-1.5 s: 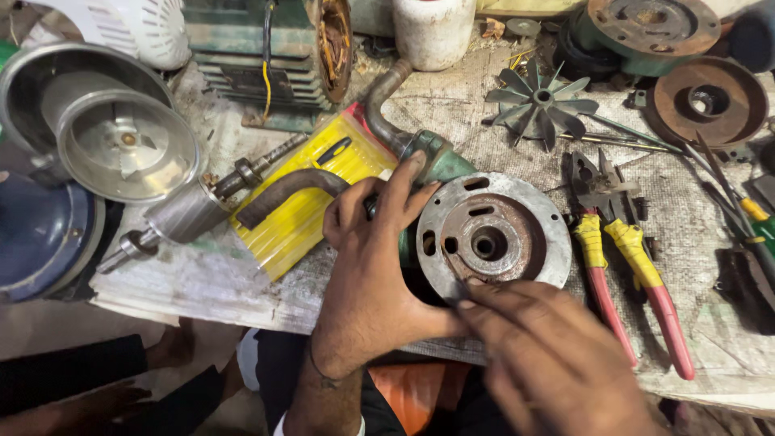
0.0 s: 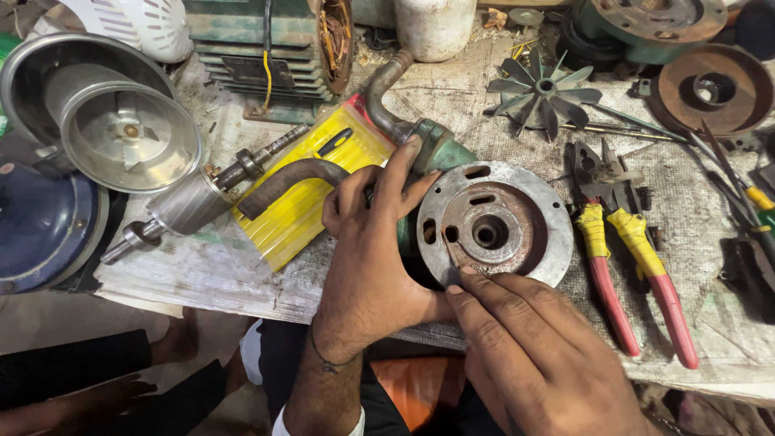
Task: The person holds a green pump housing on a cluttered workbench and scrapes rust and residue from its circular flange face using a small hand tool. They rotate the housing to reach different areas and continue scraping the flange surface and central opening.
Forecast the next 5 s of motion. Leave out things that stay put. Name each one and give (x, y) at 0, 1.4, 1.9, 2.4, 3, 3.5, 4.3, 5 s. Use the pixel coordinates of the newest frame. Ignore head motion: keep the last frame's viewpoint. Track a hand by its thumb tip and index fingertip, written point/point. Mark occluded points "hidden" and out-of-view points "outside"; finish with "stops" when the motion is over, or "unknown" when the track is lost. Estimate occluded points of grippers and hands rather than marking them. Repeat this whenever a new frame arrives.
small file with black and yellow handle: (455, 275) (459, 273) (461, 272) (467, 280) (527, 351) (592, 351) (552, 351) (552, 359)
left hand: (475, 294)/(426, 158) (484, 306)/(412, 149) (482, 304)/(409, 144) (482, 293)/(406, 139) (493, 309)/(409, 142) (489, 325)/(398, 142) (479, 313)/(402, 141) (483, 307)/(404, 137)
right hand: (475, 331)/(464, 292) (472, 343)/(464, 300) (485, 339)/(470, 302) (485, 333)/(470, 296) (514, 343)/(493, 299) (537, 333)/(501, 293) (515, 352)/(489, 299) (504, 337)/(482, 287)

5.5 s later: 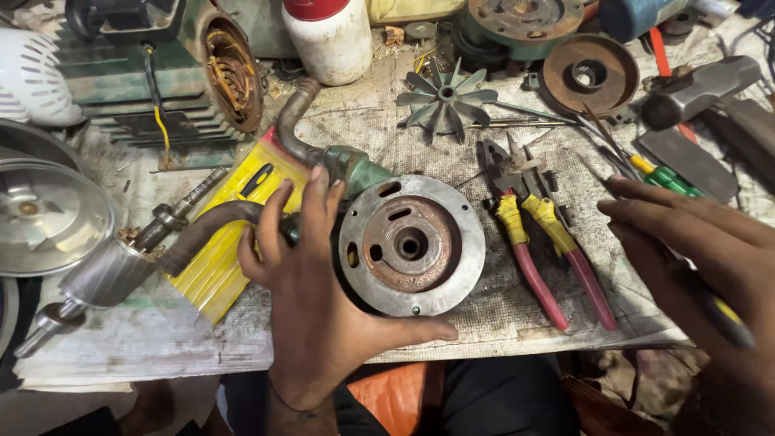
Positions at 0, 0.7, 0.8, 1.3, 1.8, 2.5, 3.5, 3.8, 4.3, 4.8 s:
small file with black and yellow handle: (673, 257) (613, 231) (597, 216) stops
small file with black and yellow handle: hidden hidden hidden (601, 262) (614, 229) (600, 211) (388, 210) (393, 205) (401, 234) (409, 221)
left hand: (452, 339)/(350, 198) (453, 312)/(345, 197) (452, 309)/(347, 197) (456, 334)/(355, 201) (459, 334)/(356, 196) (410, 295)/(333, 180) (391, 238)/(378, 227) (414, 342)/(335, 196) (418, 334)/(364, 218) (416, 330)/(357, 219)
right hand: (626, 252)/(606, 218) (609, 227)/(597, 208) (591, 244)/(596, 223) (589, 278)/(601, 247) (630, 255)/(639, 243) (648, 220)/(651, 213) (390, 239)/(373, 211) (392, 235)/(377, 214) (407, 216)/(394, 243) (408, 223)/(385, 241)

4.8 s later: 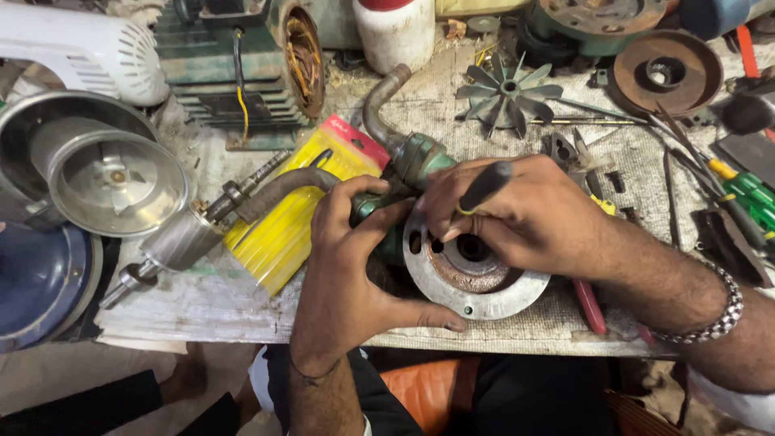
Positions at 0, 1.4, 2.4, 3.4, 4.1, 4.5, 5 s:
small file with black and yellow handle: (460, 213) (456, 214) (483, 225) (457, 220) (419, 200) (435, 210) (437, 213)
left hand: (459, 323)/(408, 208) (457, 326)/(408, 208) (464, 327)/(414, 208) (466, 332)/(411, 184) (419, 213)/(407, 202) (446, 219)/(427, 205) (455, 221)/(432, 206)
right hand: (458, 215)/(436, 232) (460, 228)/(441, 234) (467, 230)/(453, 238) (450, 239)/(445, 230) (436, 229)/(433, 214) (448, 234)/(438, 227) (477, 231)/(450, 224)

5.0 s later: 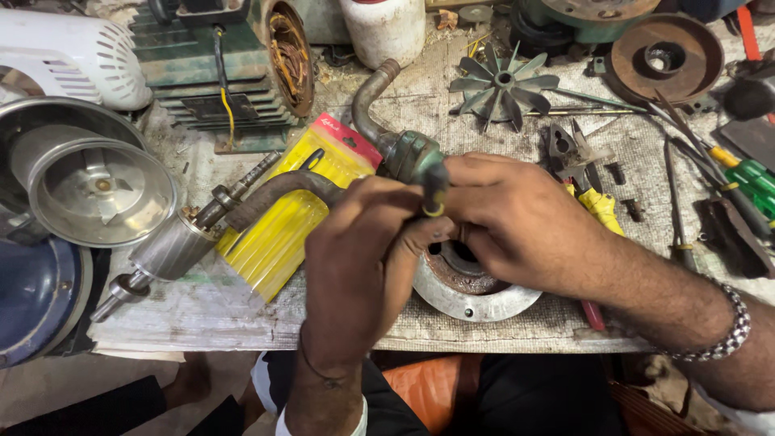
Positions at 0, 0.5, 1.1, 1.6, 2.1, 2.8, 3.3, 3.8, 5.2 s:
small file with black and yellow handle: (434, 211) (441, 211) (445, 226) (437, 217) (439, 215) (444, 205) (443, 204) (444, 206) (437, 212)
right hand: (475, 227)/(448, 221) (466, 225)/(441, 227) (462, 220)/(454, 221) (459, 220)/(447, 213) (455, 224)/(448, 216) (464, 224)/(438, 205) (466, 226)/(445, 213) (468, 222)/(450, 216) (466, 223)/(451, 222)

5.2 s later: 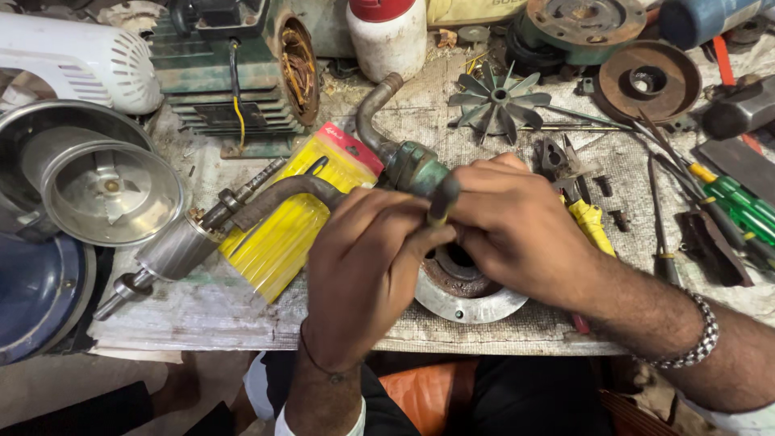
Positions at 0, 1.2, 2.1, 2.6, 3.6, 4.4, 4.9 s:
green pump housing with round flange and bent pipes: (429, 226) (429, 226) (429, 226) (438, 221) (450, 210) (445, 222) (444, 221)
small file with black and yellow handle: (435, 219) (440, 230) (469, 175) (477, 228) (497, 193) (478, 237) (487, 239)
left hand: (451, 230)/(424, 214) (440, 232)/(442, 222) (443, 287)/(370, 143) (445, 321)/(417, 217) (469, 305)/(410, 213) (472, 318)/(393, 235) (468, 321)/(394, 234)
right hand: (462, 231)/(448, 230) (463, 242)/(448, 229) (436, 236)/(446, 218) (445, 247)/(468, 229) (459, 235)/(457, 223) (458, 251)/(455, 245) (460, 249)/(464, 241)

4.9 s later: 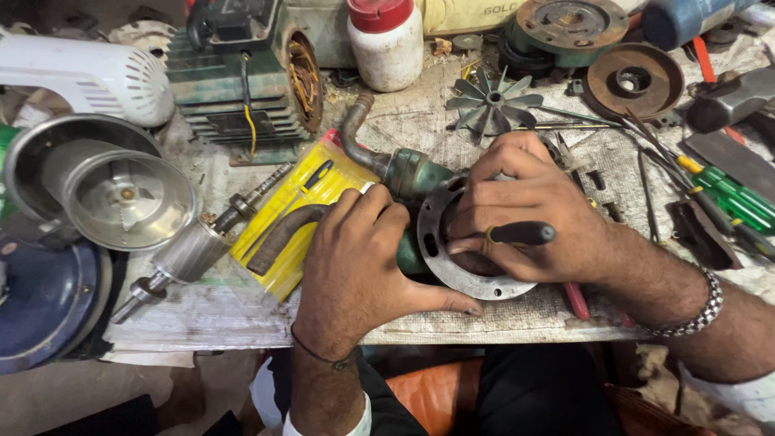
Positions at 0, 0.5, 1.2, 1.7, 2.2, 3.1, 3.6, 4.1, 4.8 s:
small file with black and yellow handle: (488, 235) (490, 223) (540, 210) (544, 224) (508, 237) (485, 228) (503, 224) (469, 228) (472, 221)
left hand: (473, 315)/(398, 233) (471, 314)/(397, 234) (481, 312)/(402, 219) (483, 317)/(403, 222) (482, 315)/(404, 218) (486, 315)/(405, 224) (481, 319)/(405, 229) (478, 317)/(401, 231) (476, 316)/(400, 233)
right hand: (462, 246)/(466, 238) (459, 254)/(459, 240) (494, 239)/(491, 230) (503, 240)/(525, 220) (490, 236)/(497, 230) (481, 238)/(486, 231) (477, 227)/(481, 223) (473, 238)/(471, 232) (467, 241)/(472, 224)

